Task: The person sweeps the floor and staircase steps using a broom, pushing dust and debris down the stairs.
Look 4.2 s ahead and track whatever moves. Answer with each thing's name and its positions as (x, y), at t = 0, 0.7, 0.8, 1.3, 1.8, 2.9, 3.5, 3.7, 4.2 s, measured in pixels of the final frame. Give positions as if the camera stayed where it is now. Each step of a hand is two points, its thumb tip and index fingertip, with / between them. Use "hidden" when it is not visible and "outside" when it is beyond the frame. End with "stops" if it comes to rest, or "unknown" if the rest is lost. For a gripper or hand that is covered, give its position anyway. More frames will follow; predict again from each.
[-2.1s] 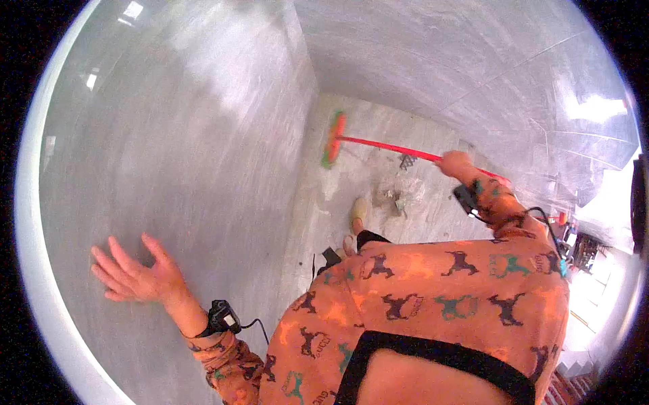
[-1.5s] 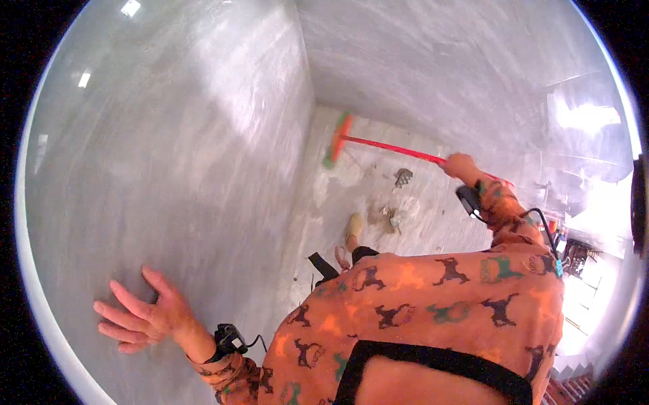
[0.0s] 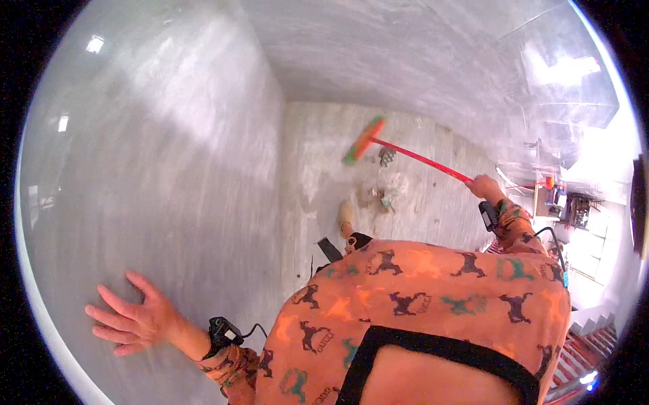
red-handled broom with green bristles: (414, 156) (355, 126) (352, 122) (376, 149) (421, 227) (412, 315) (431, 285) (411, 286) (449, 259)
pile of dust and litter scraps: (383, 194) (383, 194) (383, 194) (383, 194) (383, 194) (383, 194) (415, 217) (424, 234) (411, 212)
left hand: (124, 273)/(101, 287) (117, 267)/(91, 285) (118, 263)/(91, 280) (116, 271)/(90, 289) (127, 284)/(100, 287) (200, 318)/(174, 317) (182, 379)/(162, 394) (188, 384)/(167, 399) (204, 383)/outside
right hand: (464, 181)/(476, 185) (395, 134)/(406, 135) (395, 127)/(407, 126) (421, 168)/(430, 170) (451, 263)/(458, 266) (414, 357)/(413, 362) (433, 323)/(431, 327) (432, 317)/(434, 319) (472, 272)/(477, 272)

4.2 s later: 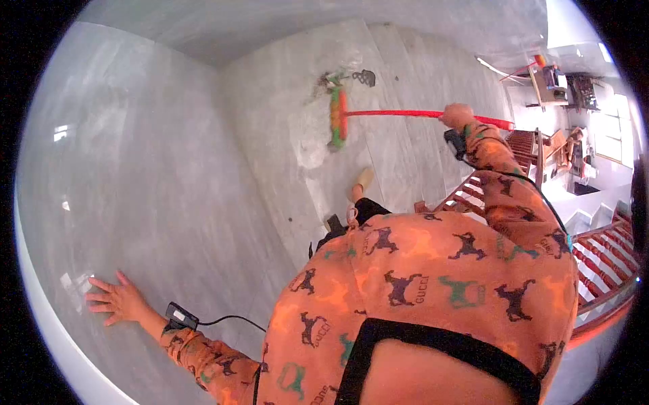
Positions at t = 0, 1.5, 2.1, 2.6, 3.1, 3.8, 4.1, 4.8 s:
red-handled broom with green bristles: (401, 112) (275, 128) (336, 69) (377, 62) (362, 33) (315, 28) (386, 28) (394, 53)
pile of dust and litter scraps: (335, 84) (352, 77) stops
right hand: (440, 117)/(449, 118) (312, 123)/(315, 122) (387, 72)/(404, 73) (418, 82)/(426, 88) (394, 62)/(399, 68) (366, 39)/(374, 45) (419, 57)/(423, 61) (434, 85)/(437, 88)

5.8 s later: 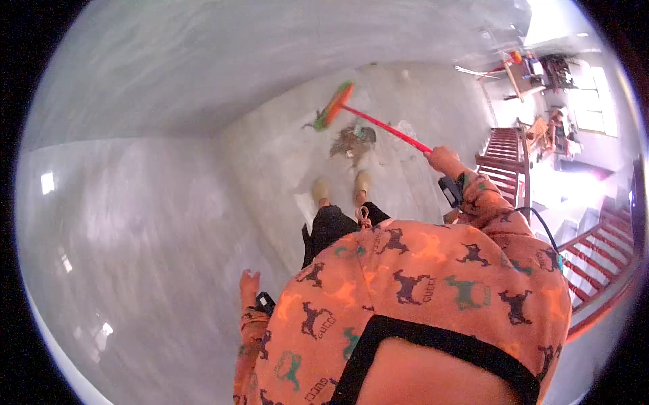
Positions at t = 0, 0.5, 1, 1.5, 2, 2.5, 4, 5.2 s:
red-handled broom with green bristles: (383, 126) (394, 151) (462, 137) (407, 169) (441, 142) (370, 159) (434, 161) (418, 103)
pile of dust and litter scraps: (354, 141) (360, 141) (412, 138) (429, 143) (408, 151) (398, 126) stops
left hand: (258, 273)/(247, 270) (255, 236)/(243, 230) (311, 265)/(300, 263) (318, 272)/(306, 270) (321, 285)/(314, 286) (314, 291)/(303, 290) (322, 295)/(314, 293) (321, 242)/(309, 234)
right hand: (424, 155)/(432, 159) (434, 166)/(439, 168) (491, 147)/(498, 147) (439, 169)/(447, 164) (473, 147)/(482, 143) (408, 158)/(416, 155) (469, 170)/(478, 165) (443, 131)/(446, 135)

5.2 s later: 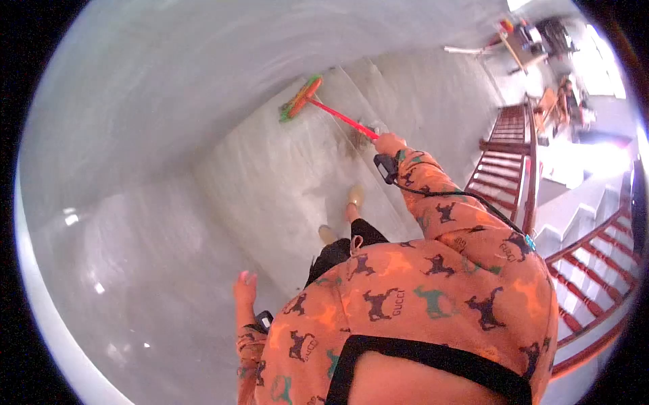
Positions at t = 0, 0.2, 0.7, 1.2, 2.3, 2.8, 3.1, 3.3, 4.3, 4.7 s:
red-handled broom with green bristles: (341, 116) (382, 147) (421, 195) (373, 237) (358, 225) (362, 190) (347, 221) (344, 223) (374, 275) (389, 317)
left hand: (256, 276)/(247, 270) (253, 268)/(244, 262) (249, 185)/(244, 176) (232, 145)/(227, 137) (265, 115)/(266, 104) (239, 101)/(242, 90) (233, 109)/(234, 98) (258, 117)/(261, 105) (325, 136)/(325, 125) (371, 160)/(374, 149)
right hand: (377, 142)/(386, 145) (420, 182)/(426, 185) (440, 249)/(444, 260) (361, 308)/(359, 316) (331, 277)/(328, 283) (338, 233)/(336, 238) (318, 274)/(315, 279) (320, 273)/(316, 279) (340, 309)/(331, 314) (356, 321)/(352, 323)

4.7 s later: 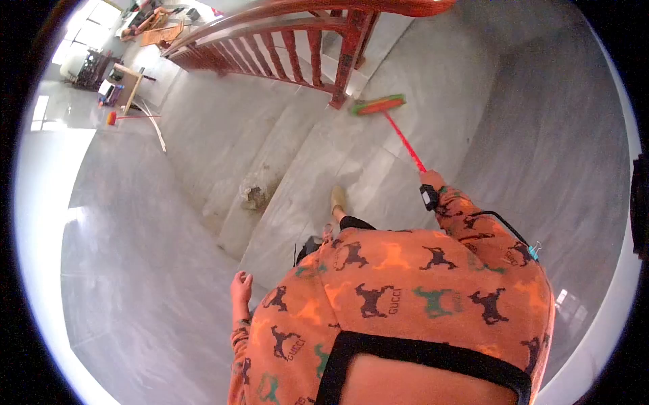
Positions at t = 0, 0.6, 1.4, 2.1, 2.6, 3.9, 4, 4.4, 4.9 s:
red-handled broom with green bristles: (402, 138) (321, 169) (289, 121) (285, 119) (268, 120) (241, 166) (227, 186) (216, 167) (239, 123)
left hand: (250, 276)/(244, 272) (231, 265)/(228, 264) (148, 177)/(146, 174) (239, 18)/outside (240, 20)/outside (245, 14)/outside (246, 13)/outside (245, 15)/outside (242, 18)/outside
right hand: (419, 179)/(424, 180) (373, 206)/(377, 204) (308, 169)/(312, 167) (270, 167)/(277, 175) (243, 159)/(248, 161) (205, 197)/(202, 206) (187, 213)/(184, 222) (168, 200)/(169, 207) (227, 144)/(230, 154)

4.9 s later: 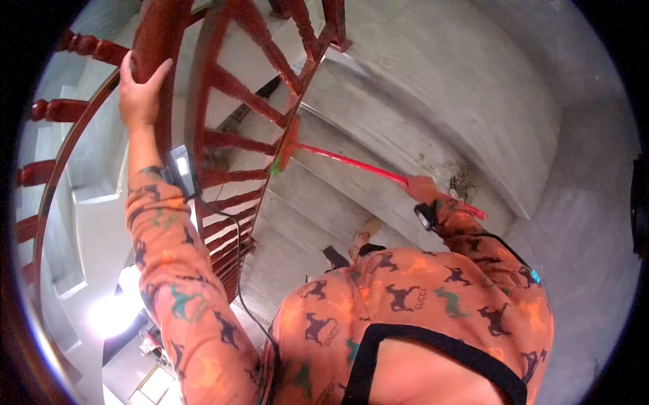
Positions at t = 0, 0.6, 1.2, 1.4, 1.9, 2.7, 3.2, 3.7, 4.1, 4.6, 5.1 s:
red-handled broom with green bristles: (363, 166) (416, 214) (381, 189) (401, 214) (394, 204) (368, 214) (363, 228) (386, 222) (394, 180) (388, 218) (404, 208)
right hand: (400, 185)/(411, 186) (470, 247)/(480, 252) (426, 222)/(436, 226) (464, 259)/(472, 265) (439, 242)/(448, 247) (425, 245)/(435, 241) (416, 250)/(426, 245) (463, 261)/(472, 257) (447, 218)/(458, 218) (442, 252)/(451, 250) (449, 233)/(459, 228)

